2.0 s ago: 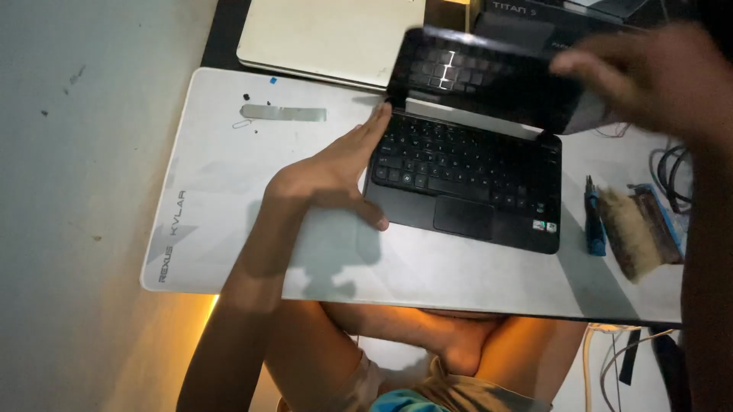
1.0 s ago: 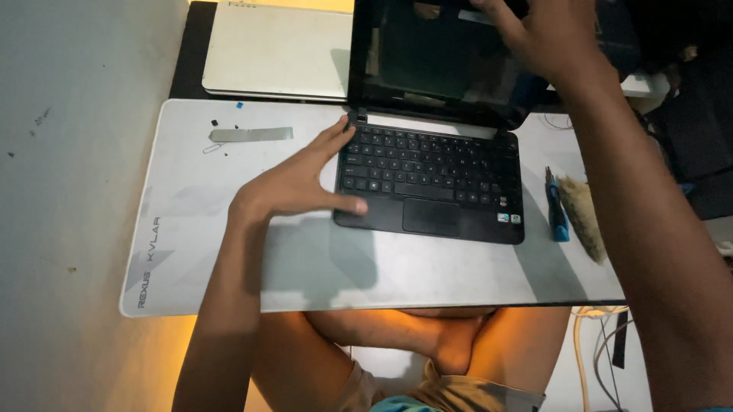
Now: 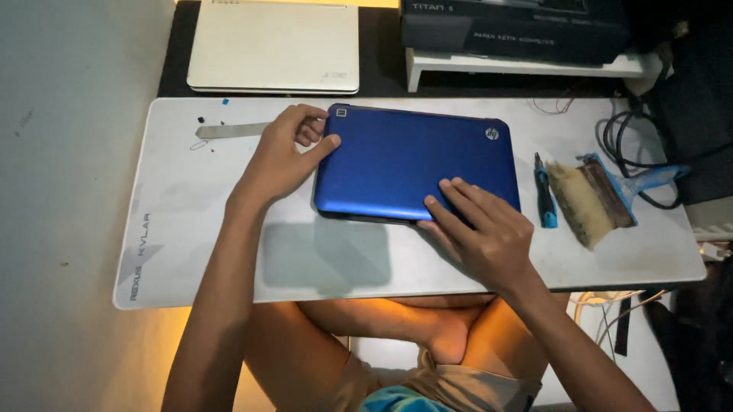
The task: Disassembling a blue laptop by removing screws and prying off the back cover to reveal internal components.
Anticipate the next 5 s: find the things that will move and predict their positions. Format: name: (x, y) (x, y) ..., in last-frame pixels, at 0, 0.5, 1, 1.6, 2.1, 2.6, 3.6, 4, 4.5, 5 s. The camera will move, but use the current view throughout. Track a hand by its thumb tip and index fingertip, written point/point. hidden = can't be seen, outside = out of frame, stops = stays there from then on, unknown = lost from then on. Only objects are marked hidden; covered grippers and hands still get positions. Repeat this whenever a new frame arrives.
blue HP laptop: (417, 164) (418, 166) (417, 167) (408, 172) (410, 178) (402, 185) (383, 184) (398, 190) (400, 189) (404, 133)
flat metal pry tool: (235, 130) (235, 130) (235, 130) (235, 130) (235, 130) (235, 130) (264, 75) (457, 80) (475, 103) hidden
left hand: (335, 142)/(323, 120) (341, 150)/(326, 123) (341, 141)/(320, 105) (331, 144)/(332, 102) (327, 141)/(327, 109) (337, 131)/(316, 133) (335, 131)/(327, 141) (344, 154)/(322, 150) (350, 179)/(319, 134) (352, 117)/(314, 77)
right hand: (432, 216)/(428, 199) (428, 223)/(428, 207) (480, 130)/(487, 115) (439, 148)/(432, 135) unknown

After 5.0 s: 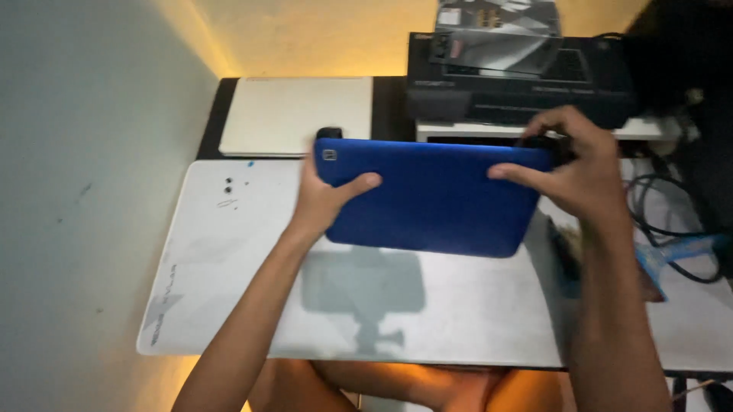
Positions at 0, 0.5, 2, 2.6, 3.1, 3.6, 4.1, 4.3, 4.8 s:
blue HP laptop: (427, 195) (420, 185) (408, 251) (382, 298) stops
blue laptop back cover: hidden hidden (408, 247) (384, 296) (385, 290) (384, 293) stops
flat metal pry tool: hidden hidden (468, 188) (435, 179) (418, 184) (412, 199) (412, 203) (411, 199) (427, 207)
left hand: (378, 182)/(345, 148) (347, 201)/(340, 189) (372, 271)/(362, 214) (402, 246)/(398, 221) (382, 207)/(382, 207) (385, 206)/(380, 208) (388, 203)/(379, 206) (387, 204)/(377, 208) (390, 212)/(386, 207)
right hand: (499, 175)/(532, 135) (493, 182)/(532, 144) (443, 197)/(472, 191) (447, 186)/(435, 188) (414, 200)/(416, 182) (417, 214)/(417, 203) (413, 218)/(415, 210) (412, 218)/(421, 217) (418, 232)/(433, 242)

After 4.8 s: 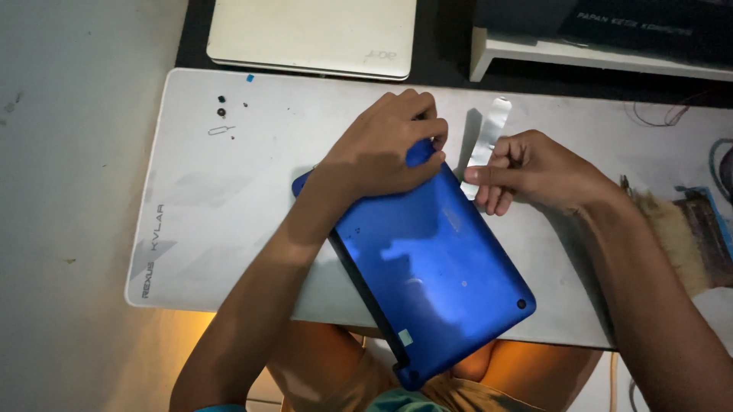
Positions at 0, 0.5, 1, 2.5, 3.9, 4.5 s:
blue HP laptop: (413, 256) (406, 258) (407, 258) (397, 242) (392, 236) (388, 235)
blue laptop back cover: (416, 255) (409, 257) (409, 257) (399, 240) (394, 234) (390, 233)
flat metal pry tool: (486, 147) (470, 157) (458, 154) (461, 194) (464, 190) (491, 224)
left hand: (440, 152)/(436, 144) (446, 150)/(425, 152) (443, 150)/(428, 151) (423, 138)/(408, 138) (453, 188)/(442, 181) (448, 188)/(438, 182)
right hand: (469, 180)/(483, 192) (462, 179)/(477, 204) (464, 183)/(472, 133) (461, 182)/(464, 209) (477, 200)/(492, 228) (498, 239)/(503, 249)

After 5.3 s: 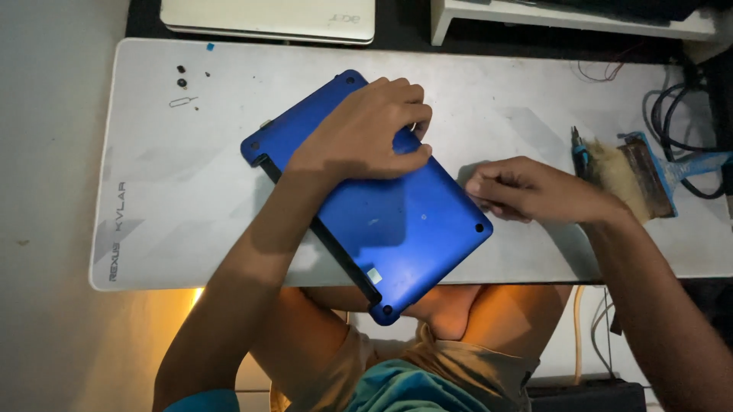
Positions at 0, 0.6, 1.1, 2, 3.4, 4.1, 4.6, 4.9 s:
blue HP laptop: (366, 198) (368, 171) (366, 154) (391, 163) (380, 151) stops
blue laptop back cover: (369, 196) (369, 169) (367, 151) (390, 159) (377, 150) stops
flat metal pry tool: (472, 189) (512, 168) (500, 181) (502, 138) (456, 154) (456, 141) (449, 159) (447, 175)
left hand: (424, 149)/(408, 138) (427, 111)/(395, 101) (424, 70)/(378, 61) (399, 96)/(347, 104) (315, 87)/(307, 137) stops
right hand: (475, 189)/(485, 214) (517, 182)/(510, 183) (507, 189)/(502, 187) (499, 142)/(521, 159) (475, 147)/(469, 164) (474, 143)/(466, 155) (466, 149)/(459, 164) (450, 160)/(446, 187)

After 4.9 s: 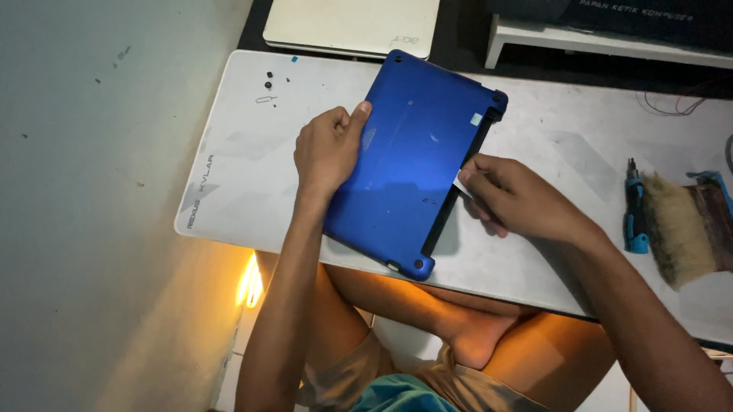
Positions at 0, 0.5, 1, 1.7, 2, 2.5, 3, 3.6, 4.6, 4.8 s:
flat metal pry tool: (465, 185) (469, 192) (456, 201) (461, 199) (465, 192) (463, 193) (465, 181) (471, 193) (463, 189) (454, 201)
right hand: (468, 171)/(464, 196) (469, 179)/(471, 208) (469, 201)/(463, 219) (473, 199)/(475, 219) (479, 193)/(472, 209) (476, 195)/(472, 212) (469, 178)/(476, 205) (469, 172)/(466, 200) (466, 182)/(466, 213) (460, 196)/(465, 228)

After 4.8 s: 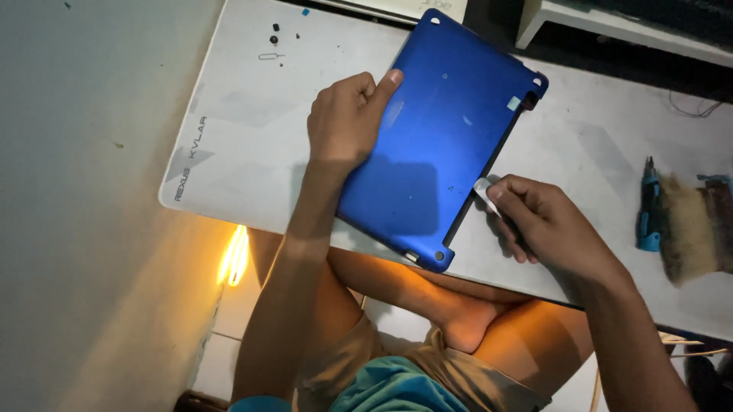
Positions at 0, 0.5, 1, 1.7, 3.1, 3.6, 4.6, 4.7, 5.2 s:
blue HP laptop: (436, 144) (434, 144) (433, 146) (432, 147) (439, 166) (430, 159) (437, 162) (437, 163) (470, 186)
blue laptop back cover: (435, 140) (433, 139) (431, 142) (428, 141) (399, 47) outside outside stops
flat metal pry tool: (487, 192) (490, 182) (475, 211) (489, 241) (525, 81) (512, 102) (509, 128) (506, 130) (557, 130)
left hand: (394, 73)/(369, 120) (392, 73)/(366, 121) (391, 75)/(367, 122) (390, 75)/(364, 121) outside/(353, 17) outside (435, 166)/(385, 116) (456, 212)/(392, 136) (443, 185)/(435, 125)
right hand: (494, 188)/(496, 223) (498, 179)/(489, 208) (474, 198)/(473, 228) (467, 199)/(467, 237) (538, 80)/(525, 105) (524, 106)/(514, 115) (502, 137)/(501, 111) (503, 142)/(508, 121) (554, 133)/(565, 138)

